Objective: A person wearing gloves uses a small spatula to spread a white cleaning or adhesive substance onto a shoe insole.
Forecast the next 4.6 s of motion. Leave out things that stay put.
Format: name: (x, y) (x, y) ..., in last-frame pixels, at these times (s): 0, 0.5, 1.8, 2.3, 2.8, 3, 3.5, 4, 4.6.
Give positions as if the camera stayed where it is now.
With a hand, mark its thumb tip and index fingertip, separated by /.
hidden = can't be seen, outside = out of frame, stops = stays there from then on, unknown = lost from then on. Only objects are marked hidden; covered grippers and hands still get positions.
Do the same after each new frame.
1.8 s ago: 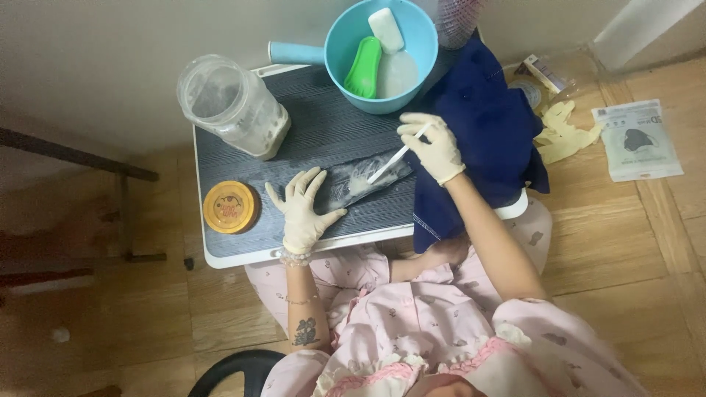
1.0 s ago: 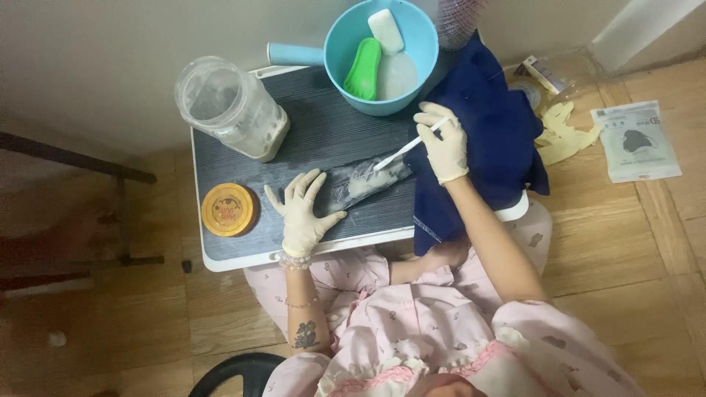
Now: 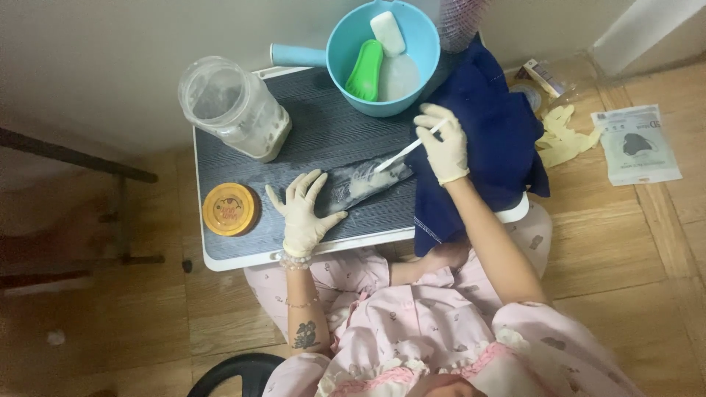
white toothbrush-like spatula: (409, 148) (406, 151) (409, 150) (403, 154) (405, 151) (397, 161) (403, 153) (408, 148) (398, 158)
right hand: (417, 130)/(413, 123) (413, 135)/(411, 129) (415, 133)/(413, 126) (407, 140)/(406, 133) (412, 134)/(410, 125) (401, 148)/(399, 141) (409, 138)/(405, 130) (417, 131)/(413, 124) (402, 144)/(400, 137)

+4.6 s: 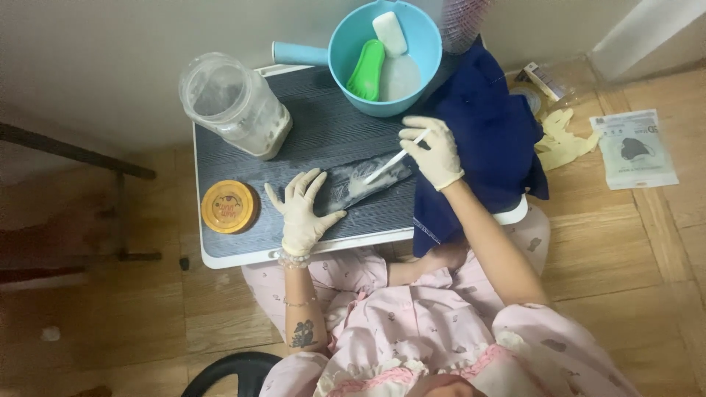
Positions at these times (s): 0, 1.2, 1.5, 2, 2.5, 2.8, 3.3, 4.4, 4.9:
white toothbrush-like spatula: (398, 157) (399, 156) (399, 158) (410, 145) (399, 157) (405, 150) (394, 159) (393, 163) (404, 148)
right hand: (402, 142)/(401, 136) (403, 141)/(402, 135) (400, 145)/(399, 139) (416, 131)/(413, 121) (402, 144)/(399, 136) (411, 135)/(408, 126) (397, 147)/(396, 139) (397, 151)/(397, 145) (411, 133)/(408, 125)

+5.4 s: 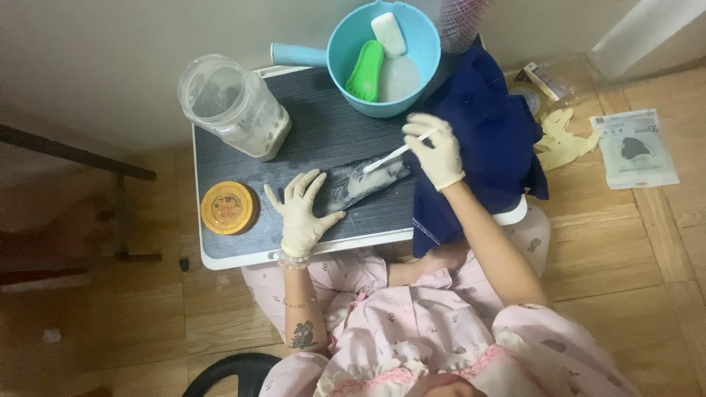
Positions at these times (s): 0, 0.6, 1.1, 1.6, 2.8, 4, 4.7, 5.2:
white toothbrush-like spatula: (400, 150) (404, 149) (401, 150) (396, 152) (404, 144) (389, 160) (389, 162) (401, 160)
right hand: (406, 139)/(403, 130) (412, 135)/(409, 127) (406, 139)/(405, 129) (402, 144)/(401, 133) (412, 132)/(410, 124) (396, 149)/(392, 139) (395, 150)/(390, 138) (409, 143)/(401, 136)

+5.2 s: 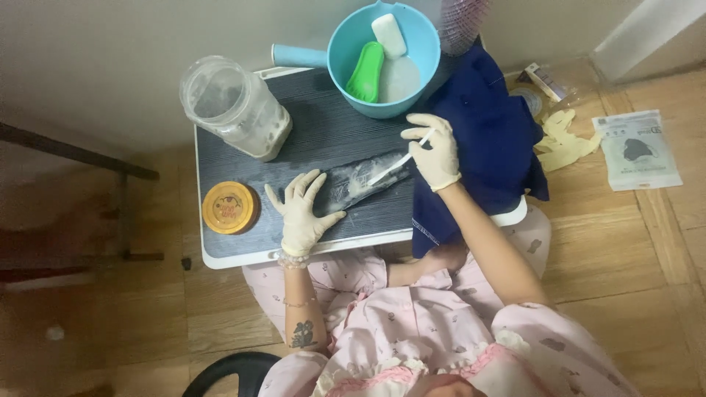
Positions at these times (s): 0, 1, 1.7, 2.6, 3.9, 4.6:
white toothbrush-like spatula: (403, 160) (397, 163) (395, 159) (384, 162) (386, 154) (394, 152)
right hand: (411, 143)/(402, 136) (403, 147)/(396, 140) (400, 145)/(394, 141) (390, 154)/(386, 143) (396, 148)/(398, 145) (401, 141)/(403, 143)

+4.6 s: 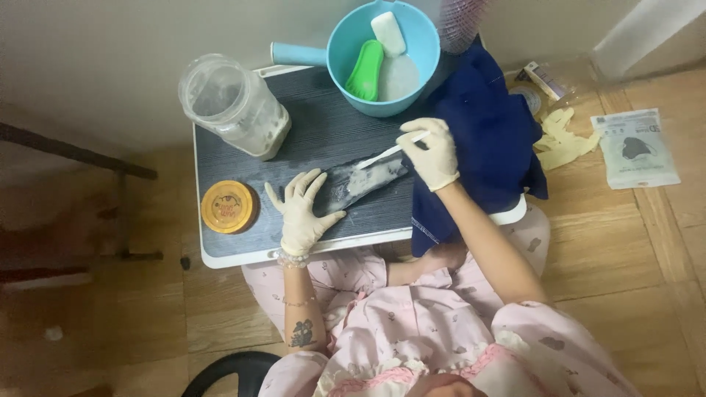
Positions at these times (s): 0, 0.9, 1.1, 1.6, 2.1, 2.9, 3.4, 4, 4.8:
white toothbrush-like spatula: (394, 150) (385, 156) (394, 152) (390, 160) (398, 158) (401, 161) (391, 166) stops
right hand: (401, 139)/(402, 140) (392, 150)/(394, 141) (403, 142)/(405, 141) (397, 149)/(396, 137) (404, 141)/(407, 145) (412, 145)/(403, 141) (397, 153)/(389, 146) (389, 161)/(383, 135) (394, 159)/(386, 151)

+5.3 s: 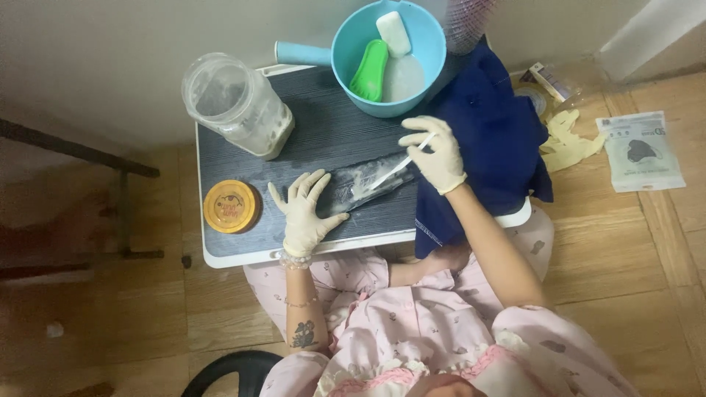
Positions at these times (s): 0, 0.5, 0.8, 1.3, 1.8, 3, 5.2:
white toothbrush-like spatula: (403, 163) (397, 166) (403, 162) (388, 171) (401, 158) (424, 82) (551, 101)
left hand: (351, 219)/(332, 174) (351, 218)/(333, 174) (351, 218)/(332, 175) (351, 218)/(332, 175) (351, 217)/(332, 174) (349, 220)/(332, 177) (355, 159)/(348, 75)
right hand: (411, 148)/(401, 144) (403, 153)/(395, 149) (409, 147)/(400, 142) (392, 162)/(384, 151) (408, 144)/(400, 140) (440, 70)/(437, 57) (375, 147)/(353, 81)

